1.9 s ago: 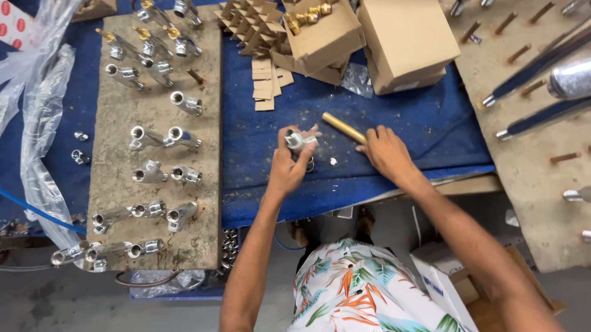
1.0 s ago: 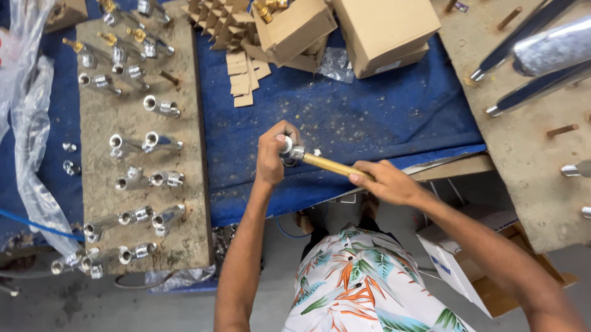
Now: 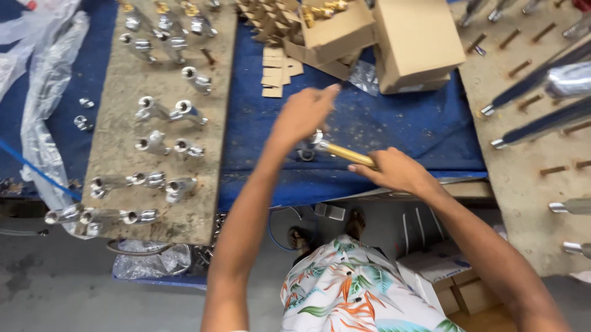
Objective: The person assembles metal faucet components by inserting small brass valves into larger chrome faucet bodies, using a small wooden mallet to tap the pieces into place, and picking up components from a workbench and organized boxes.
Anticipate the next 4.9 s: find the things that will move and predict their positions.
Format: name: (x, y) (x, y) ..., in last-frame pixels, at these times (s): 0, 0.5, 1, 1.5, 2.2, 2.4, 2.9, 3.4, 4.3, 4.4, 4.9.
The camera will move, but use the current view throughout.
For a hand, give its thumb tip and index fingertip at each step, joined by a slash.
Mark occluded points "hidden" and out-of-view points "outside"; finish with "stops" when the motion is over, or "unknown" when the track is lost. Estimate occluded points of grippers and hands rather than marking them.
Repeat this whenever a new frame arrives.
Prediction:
brass rod: (353, 156) (365, 154) (366, 156) (358, 154) (379, 139) (371, 131) (330, 111) (355, 111) (343, 104) (340, 97) (346, 117)
chrome faucet body: (314, 141) hidden hidden hidden hidden hidden hidden (193, 23) (198, 49) stops
chrome faucet body: (173, 45) (173, 45) (173, 45) (173, 45) (173, 45) (173, 45) (173, 45) (173, 45) (173, 45) (177, 37) (145, 59)
left hand: (334, 90)/(329, 116) (368, 108)/(345, 95) (364, 101)/(343, 73) (370, 101)/(339, 95) (329, 130)/(329, 127) (319, 130)/(322, 119) (232, 92)/(229, 93) (212, 25)/outside (176, 28)/(162, 16) (181, 47)/(167, 31) (149, 70)/(141, 68)
right hand: (353, 168)/(372, 170) (371, 166)/(378, 163) (375, 165)/(382, 162) (366, 165)/(377, 164) (383, 155)/(397, 149) (378, 149)/(396, 145) (355, 128)/(366, 118) (358, 123)/(376, 126) (365, 119)/(373, 106) (366, 111)/(373, 99) (342, 19)/(340, 17)

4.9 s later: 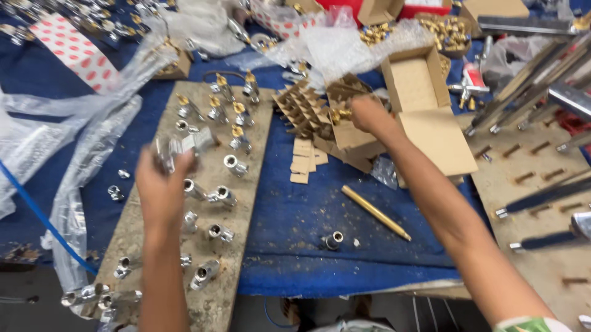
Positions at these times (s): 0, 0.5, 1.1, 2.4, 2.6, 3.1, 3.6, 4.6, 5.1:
brass rod: (376, 213) (376, 213) (376, 213) (376, 213) (376, 213) (360, 202) (399, 221) (362, 250) (374, 255)
chrome faucet body: (185, 148) (245, 227) (306, 213) (319, 243) (316, 238) (324, 225) (350, 229) (333, 237) hidden
small brass valve: hidden hidden (354, 256) (363, 264) (365, 265) hidden hidden hidden hidden
left hand: (187, 158)/(178, 154) (241, 234)/(246, 222) (293, 212)/(293, 207) (319, 240)/(295, 214) (316, 238)/(292, 213) (340, 225)/(317, 198) (352, 234)/(350, 208) (371, 201)/(358, 193) (394, 218)/(379, 197)
right hand: (356, 113)/(353, 111) (341, 97)/(338, 90) (345, 253)/(350, 237) (339, 230)/(347, 231) (340, 252)/(346, 240) (361, 216)/(374, 207) (404, 234)/(400, 245) (367, 258)/(378, 264) (385, 265)/(390, 264)

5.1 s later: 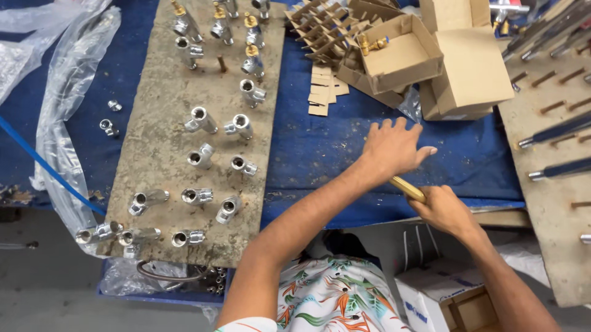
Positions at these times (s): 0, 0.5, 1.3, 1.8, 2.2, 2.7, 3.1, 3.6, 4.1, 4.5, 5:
brass rod: (408, 189) (408, 188) (446, 169) (382, 145) (382, 146) (381, 153) (389, 150) stops
chrome faucet body: hidden hidden (375, 143) (204, 17) (205, 39) (205, 55) stops
chrome faucet body: (189, 51) (189, 51) (189, 51) (189, 51) (189, 51) (178, 44) (162, 26) (264, 173) (321, 169) (381, 194) (382, 226)
small brass valve: hidden hidden hidden (205, 0) (202, 27) (201, 39) stops
small brass valve: (380, 43) (380, 43) (380, 43) (380, 43) (380, 43) (380, 43) (380, 43) (385, 78) (391, 123) (377, 184) (388, 201)
left hand: (431, 152)/(413, 132) (424, 147)/(427, 116) (359, 150)/(365, 140) (227, 15)/outside (219, 45)/(197, 21) (188, 45)/(159, 33) (174, 22)/(151, 18) (230, 162)/(249, 159) (329, 182)/(298, 153) (380, 213)/(372, 175) (386, 233)/(369, 214)
right hand: (413, 200)/(416, 199) (409, 198)/(415, 198) (446, 185)/(453, 182) (385, 156)/(399, 155) (385, 155)/(398, 153) (384, 158)/(391, 148) (403, 111)/(406, 104) (362, 26)/(360, 26) (392, 134)/(396, 112) (393, 196)/(397, 177) (385, 218)/(375, 197)

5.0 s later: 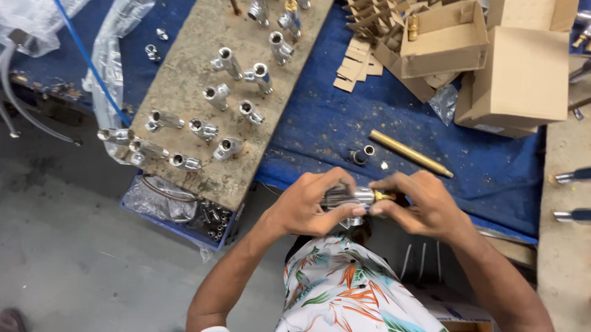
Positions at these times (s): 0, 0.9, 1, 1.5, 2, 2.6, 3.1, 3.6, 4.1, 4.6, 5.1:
brass rod: (411, 154) (411, 154) (411, 154) (411, 154) (411, 154) (414, 151) (416, 189) (411, 183) (403, 175) (407, 173) (409, 180)
chrome faucet body: (349, 198) (335, 203) (338, 202) (352, 220) (355, 179) (378, 151) (394, 131) (389, 152) (383, 145) hidden hidden
small brass valve: (384, 196) (370, 202) (369, 203) (372, 189) (374, 176) hidden hidden hidden hidden hidden hidden
left hand: (359, 215)/(350, 193) (348, 212)/(341, 197) (346, 211)/(340, 197) (358, 225)/(355, 212) (358, 168)/(359, 168) (395, 146)/(385, 138) (392, 127)/(397, 121) (390, 133)/(402, 135) (396, 135)/(397, 139) (420, 136)/(405, 124) (421, 131)/(410, 103)
right hand: (371, 208)/(369, 186) (360, 215)/(367, 197) (360, 216)/(366, 191) (369, 221)/(370, 221) (394, 156)/(380, 172) (413, 157)/(418, 151) (424, 199)/(419, 212) (423, 189)/(426, 210) (408, 179)/(412, 193) (397, 185)/(420, 194) (410, 192)/(416, 192)

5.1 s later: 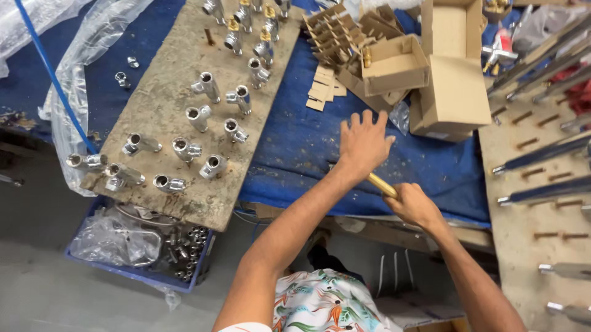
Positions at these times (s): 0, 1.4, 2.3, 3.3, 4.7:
brass rod: (385, 186) (409, 171) (415, 167) (423, 168) (423, 168)
chrome faucet body: hidden (282, 39) (223, 33) (220, 29) (220, 29)
chrome faucet body: (207, 86) (207, 86) (207, 86) (288, 164) (321, 160)
small brass valve: hidden (280, 8) (217, 20) (215, 15) (215, 15)
small brass valve: (367, 57) (367, 57) (367, 57) (367, 57) (352, 165)
left hand: (392, 140)/(380, 116) (284, 24)/(265, 14) (237, 41)/(203, 5) (278, 137)/(290, 145) (335, 165)/(323, 151)
right hand: (388, 197)/(392, 197) (406, 180)/(418, 162) (414, 180)/(421, 166) (420, 94)/(425, 84) (355, 175)/(357, 160)

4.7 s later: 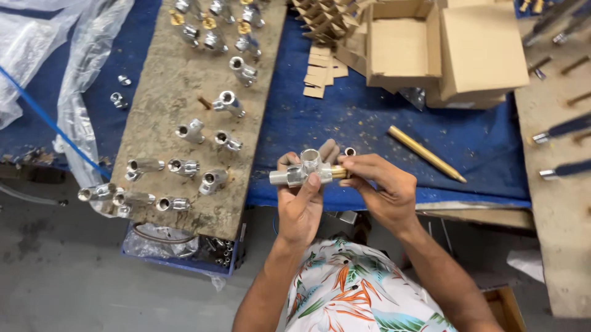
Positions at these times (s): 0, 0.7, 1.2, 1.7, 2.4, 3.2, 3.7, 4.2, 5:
brass rod: (427, 154) (427, 154) (415, 151) (430, 165) (399, 171) (379, 164) (386, 162) stops
chrome faucet body: (303, 172) (330, 169) (329, 137) (357, 147) (357, 147) (351, 139) hidden hidden hidden
small brass valve: (339, 172) (363, 185) (348, 151) hidden hidden hidden hidden hidden hidden
left hand: (317, 177)/(305, 161) (340, 174)/(334, 158) (340, 140)/(333, 129) (365, 159)/(363, 141) (364, 165)/(368, 148) (369, 151)/(363, 149) (404, 124)/(384, 113) (409, 119)/(385, 103) (395, 121)/(378, 110)
right hand: (344, 181)/(343, 167) (359, 178)/(355, 183) (411, 158)/(425, 148) (438, 154)/(420, 163) (403, 177)/(407, 194) (380, 172)/(387, 183) (382, 166)/(397, 168) (388, 178)/(399, 178) (388, 178)/(397, 175)

